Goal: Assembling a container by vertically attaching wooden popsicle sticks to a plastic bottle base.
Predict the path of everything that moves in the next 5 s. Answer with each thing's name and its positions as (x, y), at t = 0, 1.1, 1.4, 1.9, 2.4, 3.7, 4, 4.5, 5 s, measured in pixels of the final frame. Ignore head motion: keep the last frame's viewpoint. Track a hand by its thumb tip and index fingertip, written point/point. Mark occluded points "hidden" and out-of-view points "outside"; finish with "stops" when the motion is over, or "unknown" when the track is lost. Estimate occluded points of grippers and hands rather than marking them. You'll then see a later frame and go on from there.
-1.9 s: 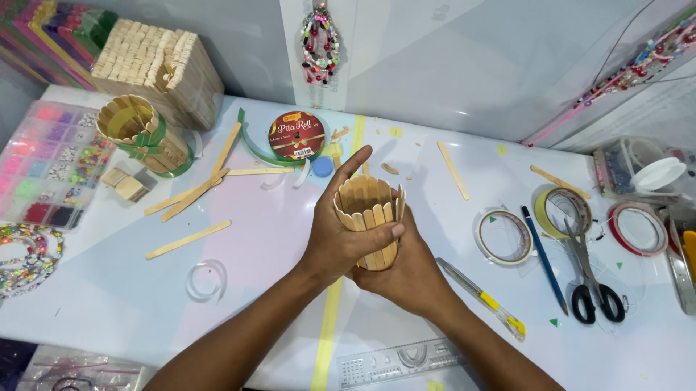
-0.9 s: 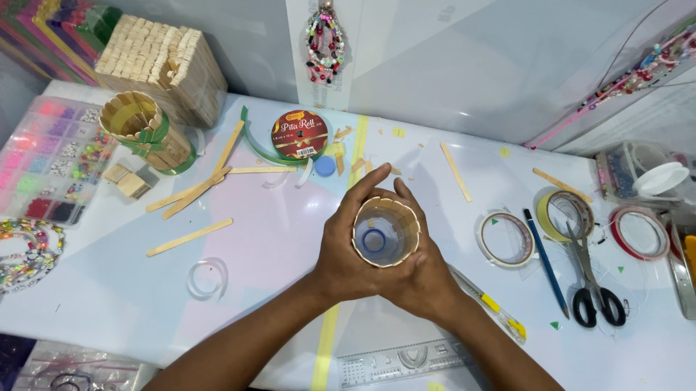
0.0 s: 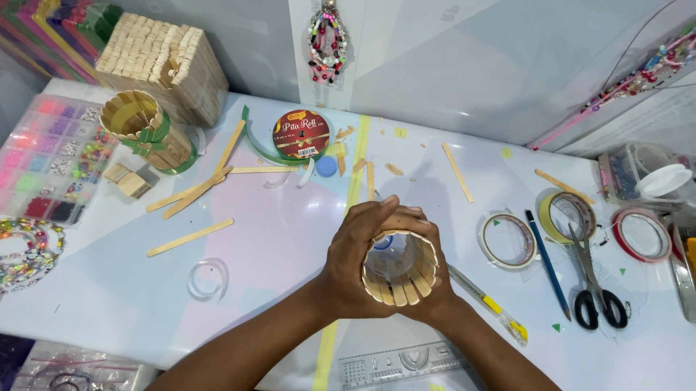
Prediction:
plastic bottle wrapped in popsicle sticks: (398, 265) (397, 266) (387, 249) (384, 248) (374, 238) (374, 240) (376, 246) (379, 247) (383, 250)
left hand: (438, 290)/(396, 203) (430, 290)/(396, 208) (426, 267)/(373, 179) (424, 263)/(371, 181) (413, 254)/(350, 171) (408, 253)/(352, 176) (408, 253)/(361, 188) (410, 247)/(370, 195) (409, 248)/(380, 203)
right hand: (375, 266)/(396, 204) (363, 279)/(398, 203) (360, 277)/(419, 192) (370, 269)/(412, 200) (377, 272)/(417, 225) (374, 273)/(410, 225) (391, 289)/(411, 224) (409, 303)/(408, 223) (411, 303)/(408, 226)

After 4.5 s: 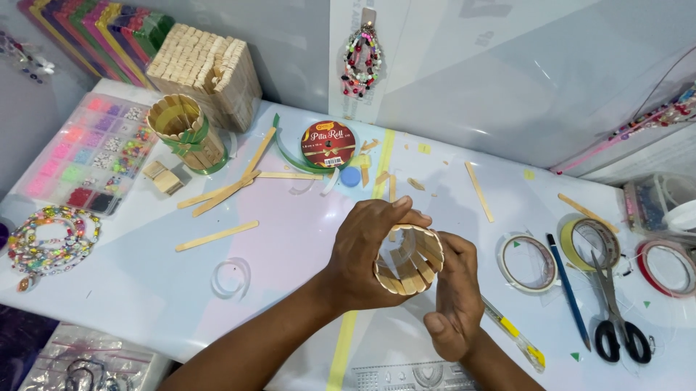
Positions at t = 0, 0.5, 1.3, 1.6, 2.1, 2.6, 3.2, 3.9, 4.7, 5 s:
plastic bottle wrapped in popsicle sticks: (407, 258) (410, 261) (411, 263) (410, 262) (408, 264) (399, 259) (400, 261) (393, 227) (409, 252) (410, 252)
left hand: (436, 261)/(405, 207) (435, 261)/(414, 216) (435, 258)/(415, 219) (433, 260)/(412, 217) (432, 260)/(401, 220) (432, 262)/(385, 210) (424, 265)/(384, 216) (425, 244)/(389, 146) (424, 226)/(392, 167) (366, 193)/(377, 169)
right hand: (433, 316)/(434, 237) (435, 316)/(433, 240) (433, 317)/(433, 240) (431, 318)/(435, 242) (442, 313)/(439, 239) (444, 312)/(420, 248) (439, 321)/(416, 248) (414, 260)/(422, 246) (394, 276)/(385, 245) (415, 255)/(386, 238)

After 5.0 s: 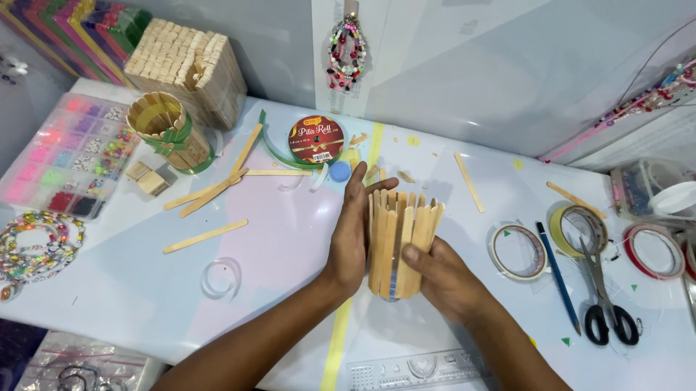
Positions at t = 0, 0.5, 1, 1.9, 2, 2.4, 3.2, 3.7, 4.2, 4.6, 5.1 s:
plastic bottle wrapped in popsicle sticks: (400, 245) (409, 242) (383, 216) (410, 251) (410, 251) (409, 254) (405, 251) (409, 253) (405, 250) stops
left hand: (354, 188)/(365, 162) (417, 225)/(396, 170) (379, 193)/(358, 158) (424, 223)/(420, 189) (421, 221)/(420, 189) (422, 221)/(411, 187) (418, 212)/(402, 189) (420, 204)/(409, 191) (417, 212)/(398, 187) (415, 210)/(394, 187) (418, 209)/(390, 181)
right hand: (405, 247)/(376, 232) (435, 221)/(381, 216) (397, 250)/(417, 227) (446, 230)/(444, 234) (450, 232)/(448, 238) (442, 226)/(438, 234) (439, 221)/(439, 235) (460, 233)/(459, 247) (436, 219)/(434, 232) (432, 219)/(432, 232) (432, 215)/(430, 227)

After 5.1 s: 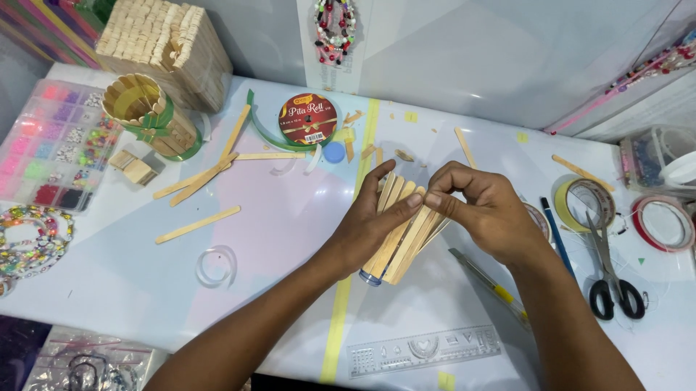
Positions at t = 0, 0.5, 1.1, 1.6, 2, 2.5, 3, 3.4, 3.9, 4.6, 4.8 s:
plastic bottle wrapped in popsicle sticks: (399, 230) (401, 228) (401, 229) (396, 218) (387, 200) (386, 199) (384, 199) (386, 199) stops
left hand: (413, 191)/(384, 162) (421, 202)/(380, 163) (423, 208)/(383, 167) (426, 200)/(374, 152) (412, 195)/(350, 143) (414, 202)/(343, 137) (425, 215)/(348, 137) (421, 213)/(350, 137) (422, 213)/(357, 138) (422, 214)/(362, 140) (425, 216)/(363, 141)
right hand: (429, 196)/(428, 208) (426, 199)/(425, 209) (426, 196)/(425, 206) (437, 195)/(456, 185) (394, 257)/(414, 217) (416, 226)/(415, 211) (406, 227)/(411, 219) (408, 226)/(413, 224) (407, 225)/(415, 221) (406, 226)/(414, 228) (402, 226)/(412, 227)

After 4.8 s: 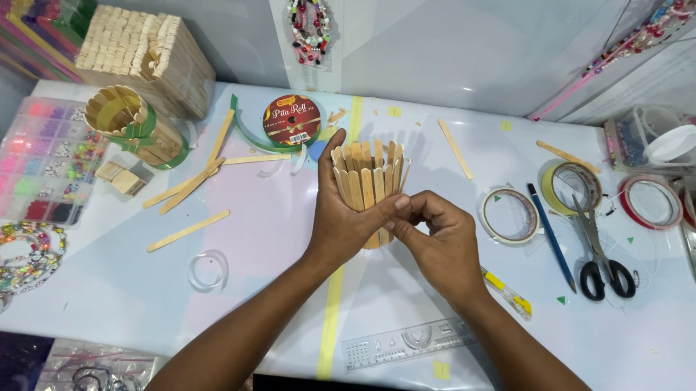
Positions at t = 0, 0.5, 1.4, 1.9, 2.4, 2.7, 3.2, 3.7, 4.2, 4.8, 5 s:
plastic bottle wrapped in popsicle sticks: (372, 192) (368, 192) (378, 203) (375, 201) (374, 204) (377, 204) (386, 197) (379, 183) stops
left hand: (405, 206)/(342, 136) (397, 202)/(336, 131) (407, 210)/(357, 142) (408, 207)/(351, 143) (402, 197)/(357, 147) (375, 174)/(358, 142) (394, 198)/(354, 148) (402, 200)/(341, 141) (394, 191)/(334, 137) (399, 201)/(349, 133) (400, 202)/(349, 135)
right hand: (385, 218)/(395, 218) (388, 221)/(394, 212) (381, 231)/(385, 188) (377, 230)/(386, 191) (383, 221)/(387, 189) (386, 216)/(386, 189) (407, 198)/(397, 178) (407, 227)/(417, 187) (421, 222)/(421, 184) (435, 202)/(426, 198) (427, 200)/(420, 198)

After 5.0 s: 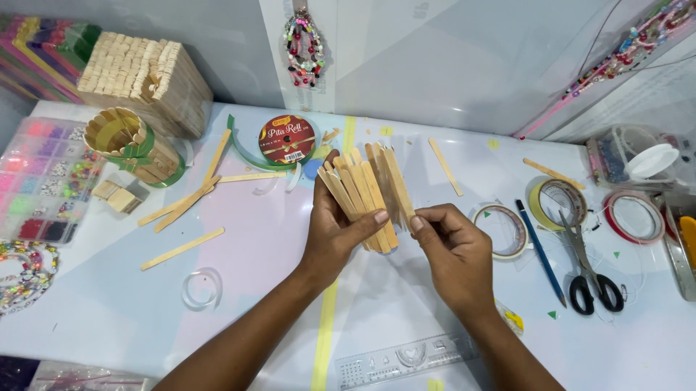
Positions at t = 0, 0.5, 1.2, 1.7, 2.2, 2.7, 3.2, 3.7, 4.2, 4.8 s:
plastic bottle wrapped in popsicle sticks: (369, 199) (370, 198) (371, 198) (366, 198) (364, 197) (364, 195) (374, 199) (381, 205) (386, 209) (407, 207)
left hand: (391, 219)/(341, 154) (386, 216)/(351, 155) (383, 215)/(353, 159) (385, 217)/(342, 153) (387, 217)/(335, 151) (387, 216)/(335, 151) (394, 225)/(341, 153) (396, 229)/(349, 153) (403, 234)/(352, 157) (414, 240)/(351, 129)
right hand: (417, 217)/(410, 215) (415, 221)/(408, 217) (423, 218)/(418, 216) (403, 225)/(400, 218) (400, 225)/(397, 211) (400, 225)/(392, 212) (403, 224)/(406, 216) (403, 231)/(415, 214) (399, 237)/(389, 197) (401, 239)/(407, 194)

